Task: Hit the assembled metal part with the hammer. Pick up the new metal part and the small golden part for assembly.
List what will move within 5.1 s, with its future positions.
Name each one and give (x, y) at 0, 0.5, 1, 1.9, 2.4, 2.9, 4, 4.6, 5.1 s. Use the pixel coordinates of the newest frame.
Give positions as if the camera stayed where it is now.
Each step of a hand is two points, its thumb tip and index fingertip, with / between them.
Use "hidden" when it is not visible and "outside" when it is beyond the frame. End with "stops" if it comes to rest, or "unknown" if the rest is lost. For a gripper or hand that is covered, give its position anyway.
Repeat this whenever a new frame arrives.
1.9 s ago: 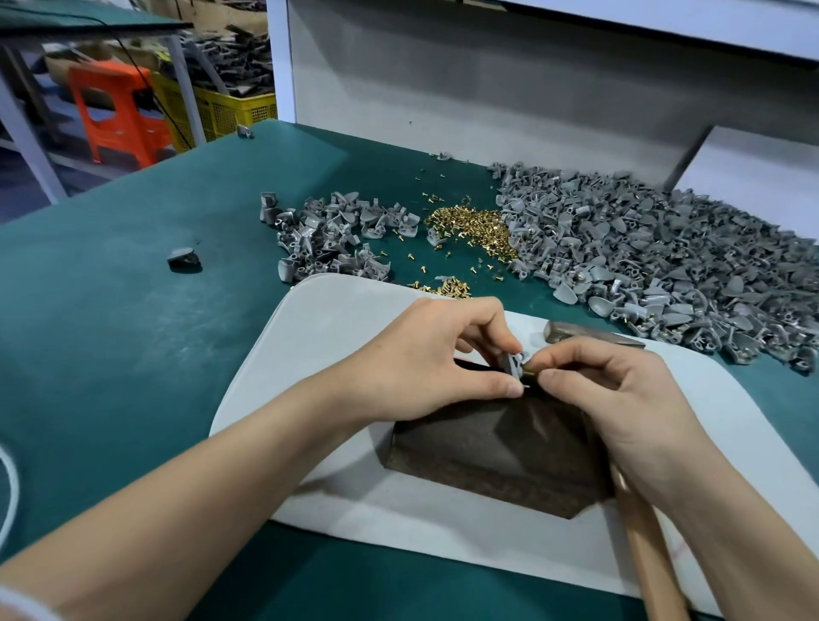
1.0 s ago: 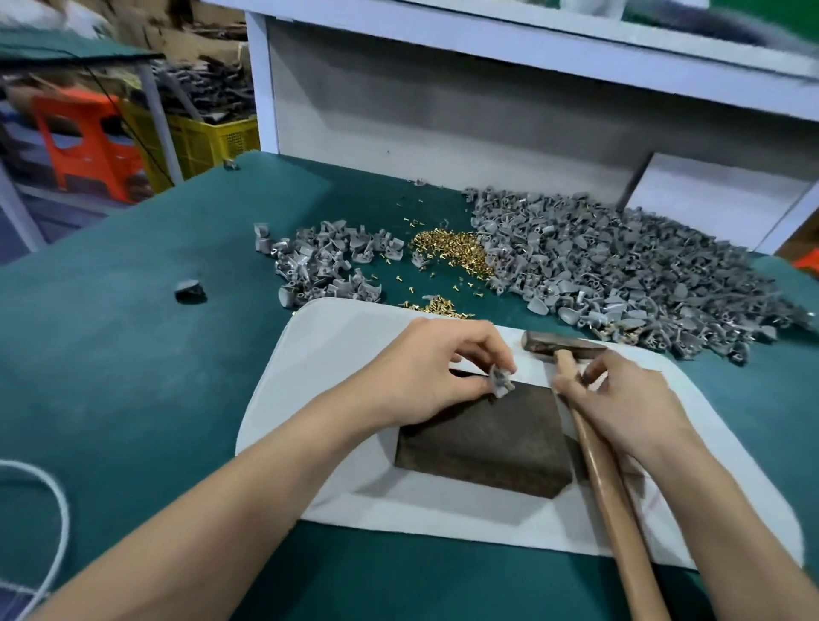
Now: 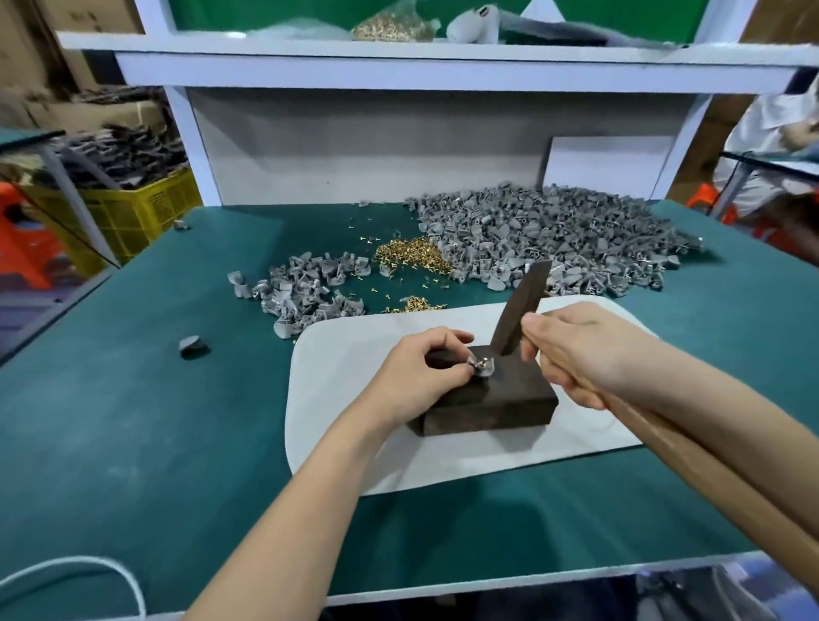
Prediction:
wooden-handled hammer: (653, 430) (651, 423) (628, 443) (623, 439) (611, 454) (601, 445) (613, 383) (591, 389) (602, 401)
left hand: (468, 371)/(469, 365) (471, 368)/(468, 367) (468, 371)/(467, 371) (475, 363)/(474, 369) (473, 359)/(474, 366) (469, 365)/(472, 363) (415, 282)/(429, 288) (355, 295)/(362, 299) (390, 262)/(396, 262)
right hand: (522, 313)/(525, 360) (535, 286)/(534, 331) (501, 305)/(512, 355) (569, 320)/(561, 342) (570, 320)/(558, 343) (548, 321)/(541, 344) (532, 313)/(532, 332) (548, 314)/(556, 335) (580, 311)/(606, 341)

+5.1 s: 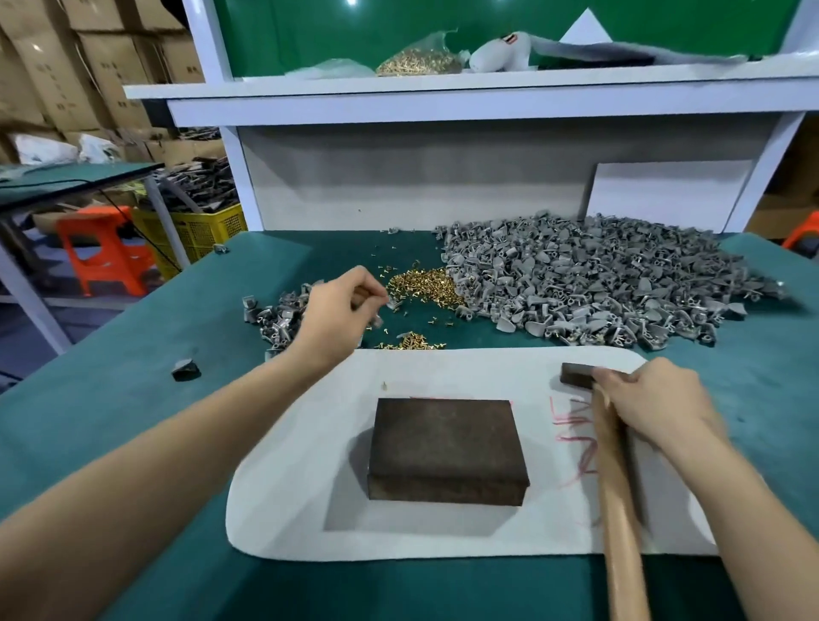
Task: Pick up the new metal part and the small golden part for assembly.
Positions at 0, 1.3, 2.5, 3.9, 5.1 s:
wooden-handled hammer: (614, 480) (594, 386) stops
small gray metal part: (388, 303) (432, 425) (434, 383) (442, 370) (445, 369)
tiny golden rivet: hidden (452, 371) (444, 394) (452, 373) (451, 375)
left hand: (377, 298)/(381, 299) (450, 372)/(449, 368) (429, 382)/(428, 376) (448, 389)/(447, 367) (448, 386)/(451, 364)
right hand: (596, 365)/(627, 405) (455, 381)/(456, 363) (443, 406)/(439, 388) (458, 379)/(448, 366) (458, 380)/(448, 368)

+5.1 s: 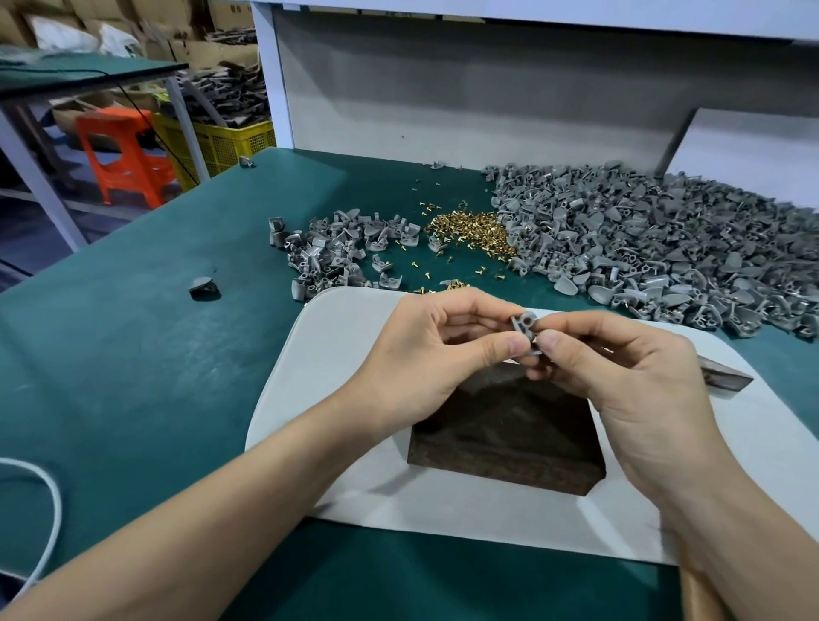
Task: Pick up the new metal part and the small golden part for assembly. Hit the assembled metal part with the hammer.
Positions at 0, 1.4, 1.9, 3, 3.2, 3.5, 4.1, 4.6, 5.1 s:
wooden-handled hammer: (720, 376) (720, 376) (720, 376) (720, 376) (720, 376) (720, 376) (720, 376) (691, 489) outside
small gray metal part: (526, 328) (526, 335) (526, 336) (524, 345) (525, 345) (524, 346) (521, 346) (516, 333) (480, 377)
tiny golden rivet: (535, 337) (535, 342) (532, 341) (533, 350) (533, 352) (532, 352) (529, 352) (525, 333) (484, 368)
left hand: (520, 349)/(528, 323) (521, 353)/(527, 322) (521, 351)/(526, 320) (519, 365)/(531, 333) (520, 367)/(531, 335) (518, 367)/(531, 332) (516, 366)/(529, 334) (513, 346)/(514, 320) (471, 372)/(468, 371)
right hand: (546, 344)/(529, 327) (531, 344)/(542, 350) (531, 343)/(539, 347) (536, 355)/(537, 359) (535, 359)/(535, 363) (528, 357)/(533, 361) (524, 358)/(531, 363) (640, 315)/(654, 355) (675, 409)/(695, 426)

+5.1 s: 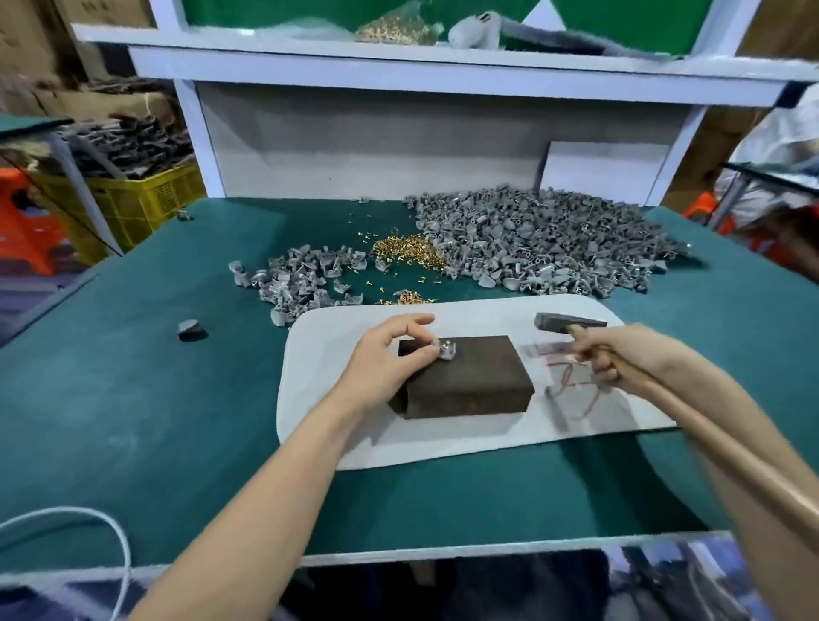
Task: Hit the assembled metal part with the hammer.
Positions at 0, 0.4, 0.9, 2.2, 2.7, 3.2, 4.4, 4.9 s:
wooden-handled hammer: (685, 416) (642, 454) (618, 443) (616, 439) (620, 397) (607, 396) (602, 421) (589, 436)
right hand: (570, 348)/(582, 354) (493, 322)/(515, 338) (469, 321)/(495, 338) (466, 326)/(482, 351) (520, 280)/(526, 296) (525, 298)/(524, 309) (459, 303)/(478, 328) (452, 316)/(469, 343)

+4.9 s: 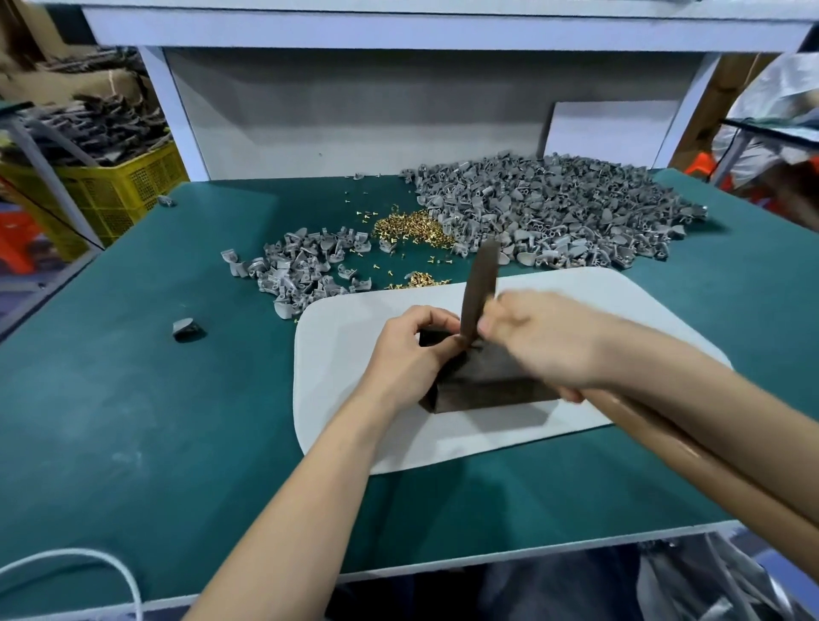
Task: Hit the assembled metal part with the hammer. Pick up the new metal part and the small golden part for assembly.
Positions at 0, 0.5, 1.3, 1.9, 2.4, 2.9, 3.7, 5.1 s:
wooden-handled hammer: (627, 416) (654, 361) (610, 363) stops
small gray metal part: (472, 343) (491, 315) (492, 318) (493, 320) (442, 274) (436, 282) hidden hidden
tiny golden rivet: (482, 323) (492, 311) hidden hidden (439, 267) (435, 269) hidden hidden
left hand: (460, 338)/(460, 333) (436, 286)/(436, 240) (521, 291)/(480, 217) (375, 310)/(411, 309) (425, 285)/(430, 262) (434, 286)/(440, 269) (361, 277)/(366, 264) (380, 272)/(376, 267)
right hand: (481, 299)/(503, 328) (569, 255)/(586, 274) (435, 290)/(459, 350) (465, 340)/(469, 323) (442, 294)/(447, 261) (448, 295)/(439, 281) (530, 303)/(537, 295) (529, 295)/(536, 287)

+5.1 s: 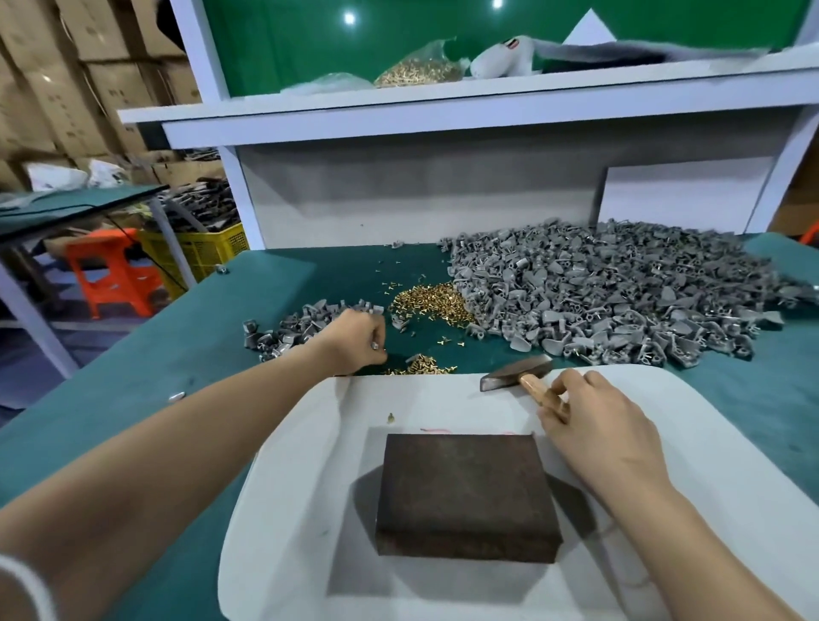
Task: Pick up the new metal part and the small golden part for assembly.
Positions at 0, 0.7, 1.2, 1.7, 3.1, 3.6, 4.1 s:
small gray metal part: (376, 343) (422, 399) (448, 391) (460, 389) stops
left hand: (381, 350)/(379, 344) (459, 395)/(455, 400) (456, 409)/(463, 385) (458, 406)/(467, 377) (457, 413)/(466, 377) (457, 416)/(467, 387) (459, 416)/(466, 390)
right hand: (541, 395)/(553, 384) (458, 406)/(453, 397) (471, 401)/(469, 394) (465, 403)/(471, 391) (463, 401)/(463, 396) stops

